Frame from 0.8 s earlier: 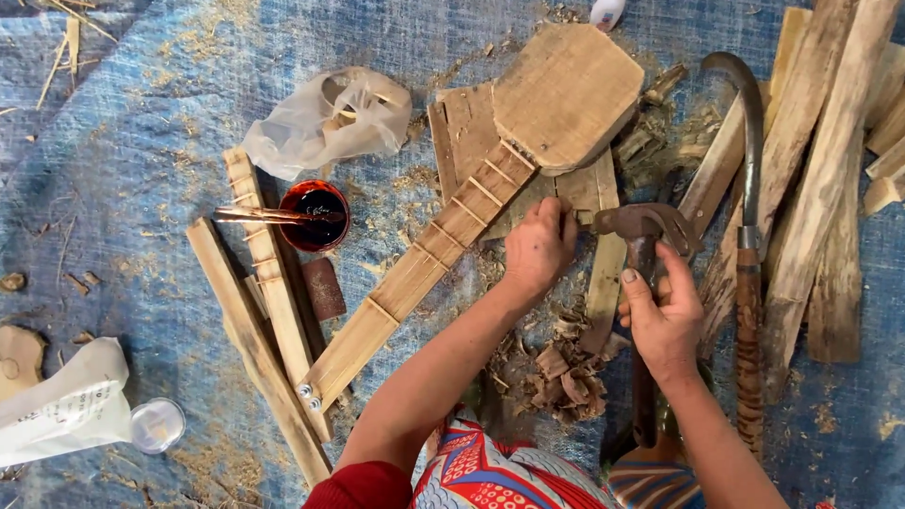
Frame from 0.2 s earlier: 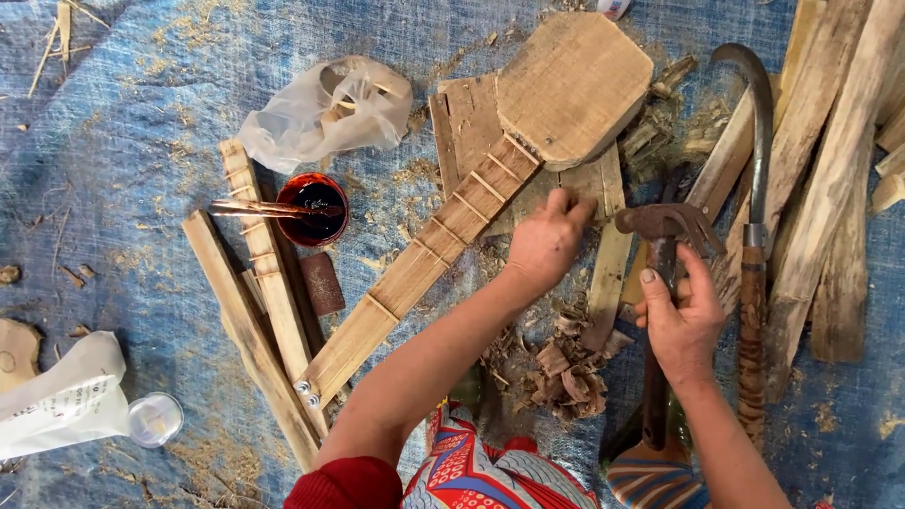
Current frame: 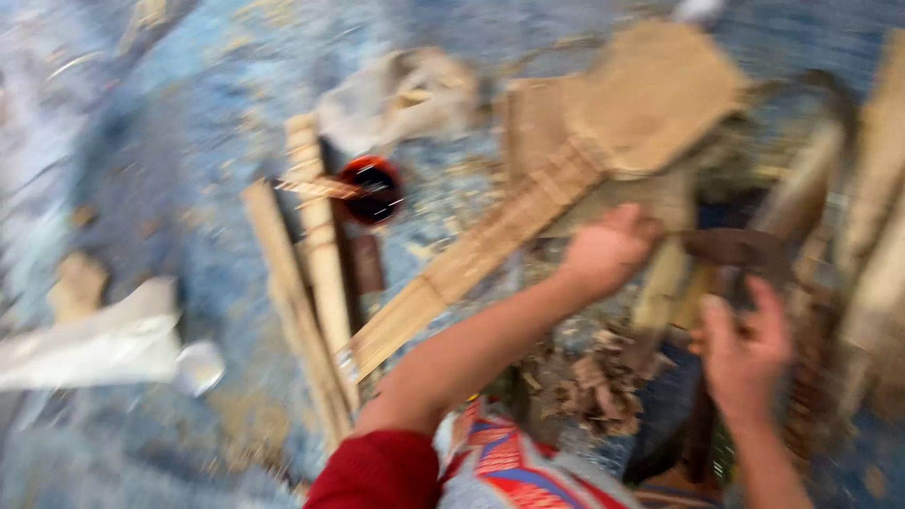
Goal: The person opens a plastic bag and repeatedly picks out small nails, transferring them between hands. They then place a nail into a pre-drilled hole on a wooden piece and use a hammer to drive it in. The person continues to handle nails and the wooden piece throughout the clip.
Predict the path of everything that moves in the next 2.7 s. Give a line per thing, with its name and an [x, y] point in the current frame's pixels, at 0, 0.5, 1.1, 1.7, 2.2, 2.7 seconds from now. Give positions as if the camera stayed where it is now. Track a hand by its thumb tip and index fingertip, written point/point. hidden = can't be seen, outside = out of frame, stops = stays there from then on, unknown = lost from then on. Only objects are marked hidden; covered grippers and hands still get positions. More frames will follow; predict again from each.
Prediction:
claw hammer with dark handle: [730, 283] [740, 285] [760, 279] [776, 296] stops
left hand: [647, 245]/[646, 232] [643, 240]/[640, 210] [618, 262]/[617, 253] [635, 274]/[642, 265] [649, 280]/[657, 267] [666, 296]/[664, 282]
right hand: [710, 310]/[745, 280] [723, 302]/[757, 274] [726, 309]/[767, 285] [707, 287]/[697, 289] [674, 293]/[661, 293] [668, 298]/[657, 293]

